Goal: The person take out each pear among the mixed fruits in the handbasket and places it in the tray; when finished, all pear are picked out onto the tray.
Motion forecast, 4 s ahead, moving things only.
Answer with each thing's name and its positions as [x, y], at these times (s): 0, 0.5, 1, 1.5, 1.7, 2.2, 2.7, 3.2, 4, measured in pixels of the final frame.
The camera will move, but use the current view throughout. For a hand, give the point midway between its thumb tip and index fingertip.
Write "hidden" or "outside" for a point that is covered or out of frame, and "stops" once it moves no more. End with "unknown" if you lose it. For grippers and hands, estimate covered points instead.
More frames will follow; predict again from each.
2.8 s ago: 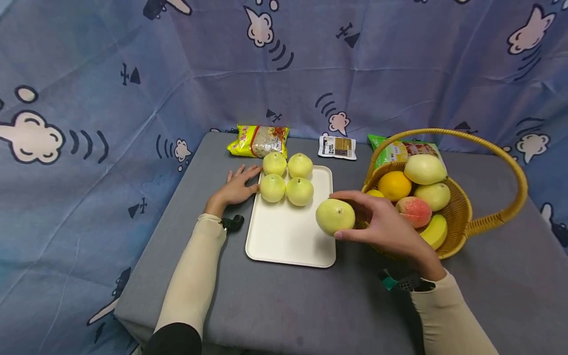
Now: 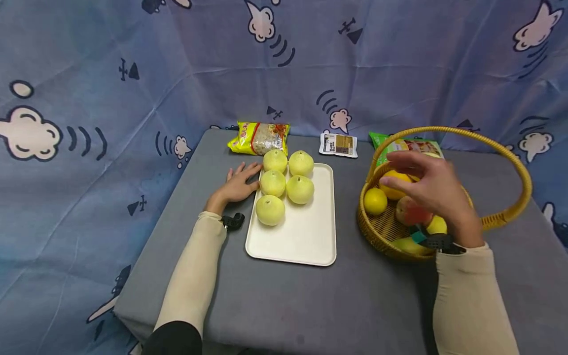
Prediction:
pale yellow-green pear: [427, 168] [427, 168] [424, 168] [425, 165] [421, 174] [392, 201] [358, 213] [323, 214] [299, 220]
right hand: [392, 170] [438, 150] [437, 159] [434, 160] [427, 170] [399, 199] [363, 210] [328, 213] [305, 220]

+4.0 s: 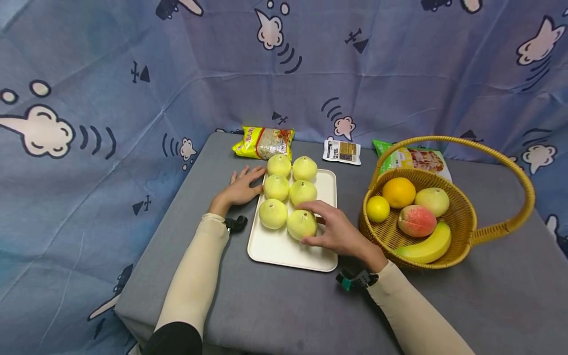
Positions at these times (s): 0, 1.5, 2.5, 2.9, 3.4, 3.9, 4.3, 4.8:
pale yellow-green pear: [432, 202] [432, 202] [428, 195] [426, 195] [431, 193] [431, 195] [409, 213] [365, 228]
right hand: [308, 225] [440, 186] [435, 191] [431, 189] [439, 188] [438, 191] [416, 212] [372, 228]

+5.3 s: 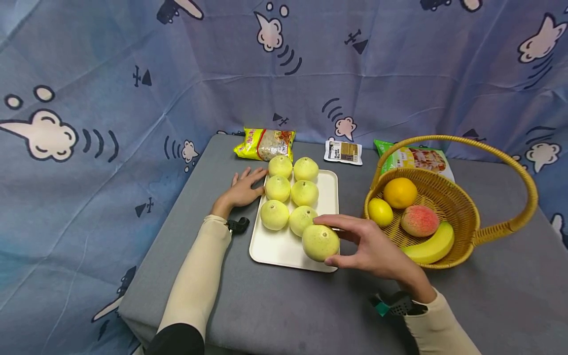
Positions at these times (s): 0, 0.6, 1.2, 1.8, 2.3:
pale yellow-green pear: [320, 243] [298, 249] [288, 247] stops
right hand: [328, 241] [306, 248] [295, 248] [294, 246] [303, 240]

